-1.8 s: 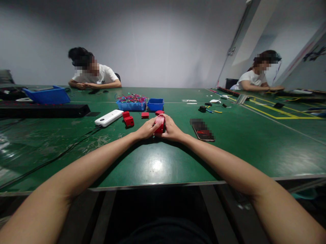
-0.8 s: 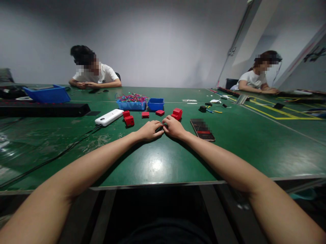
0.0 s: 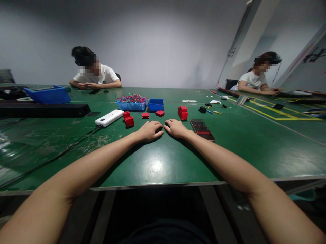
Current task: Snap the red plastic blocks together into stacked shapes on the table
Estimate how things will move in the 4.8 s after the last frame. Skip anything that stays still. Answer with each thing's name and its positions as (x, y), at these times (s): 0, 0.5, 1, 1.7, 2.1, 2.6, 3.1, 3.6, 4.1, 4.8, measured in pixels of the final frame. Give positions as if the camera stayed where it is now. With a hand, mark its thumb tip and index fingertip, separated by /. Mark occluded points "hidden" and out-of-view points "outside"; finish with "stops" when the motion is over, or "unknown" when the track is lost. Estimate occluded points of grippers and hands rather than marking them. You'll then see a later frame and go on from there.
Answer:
notched red plastic block: (128, 120) (138, 119) (148, 118) (162, 122) (163, 123) (163, 123) (162, 123) stops
flat red plastic cover: (145, 115) (145, 115) (145, 115) (145, 115) (146, 116) (147, 117) (154, 119) (161, 121) (168, 123) (170, 118)
left hand: (163, 133)/(163, 129) (139, 121)/(133, 117) (159, 130)/(157, 125) (161, 129)/(164, 126) (156, 121)/(155, 118) (153, 125)/(150, 116) (160, 136)/(162, 114) (163, 133)/(159, 113) stops
right hand: (164, 126)/(165, 124) (165, 127)/(165, 124) (164, 127)/(165, 124) (163, 120)/(163, 127) (162, 122)/(161, 126) (162, 123)/(162, 129) (161, 124)/(160, 125) (163, 120)/(161, 125) (163, 126)/(167, 124) (166, 118)/(170, 116)

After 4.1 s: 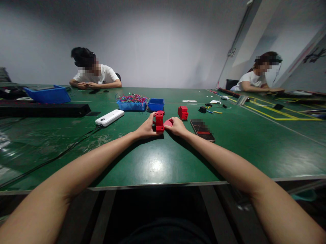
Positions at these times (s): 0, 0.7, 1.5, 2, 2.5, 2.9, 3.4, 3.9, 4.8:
right hand: (163, 126)/(167, 124) (166, 118)/(170, 116) (168, 123)/(169, 119) (171, 122)/(171, 116) (172, 120)/(172, 115) (165, 120)/(170, 115) (167, 123)/(169, 118) (167, 123)/(169, 118) (166, 124)/(165, 118)

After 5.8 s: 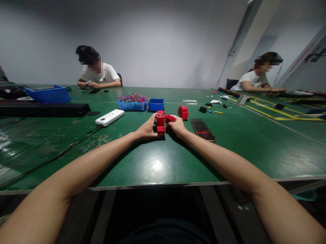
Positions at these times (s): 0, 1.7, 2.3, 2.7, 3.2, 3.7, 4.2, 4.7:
right hand: (166, 123)/(166, 118) (162, 119)/(164, 116) (165, 117)/(163, 118) (163, 117)/(161, 119) (163, 118)/(161, 121) (162, 118)/(160, 122) (163, 121)/(161, 123) (164, 122)/(162, 125)

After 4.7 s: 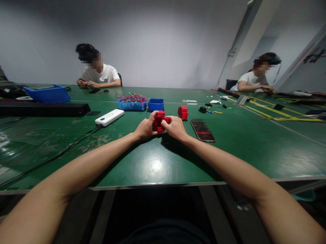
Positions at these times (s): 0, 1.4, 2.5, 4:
notched red plastic block: (158, 122) (160, 122) (148, 117) (160, 124)
flat red plastic cover: (167, 121) (163, 121) (151, 114) (163, 123)
left hand: (162, 132)/(159, 112) (163, 134)/(160, 112) (155, 124)/(146, 112) (162, 135)/(160, 114)
right hand: (163, 121)/(162, 125) (159, 119)/(160, 110) (159, 124)/(160, 118) (162, 123)/(162, 120)

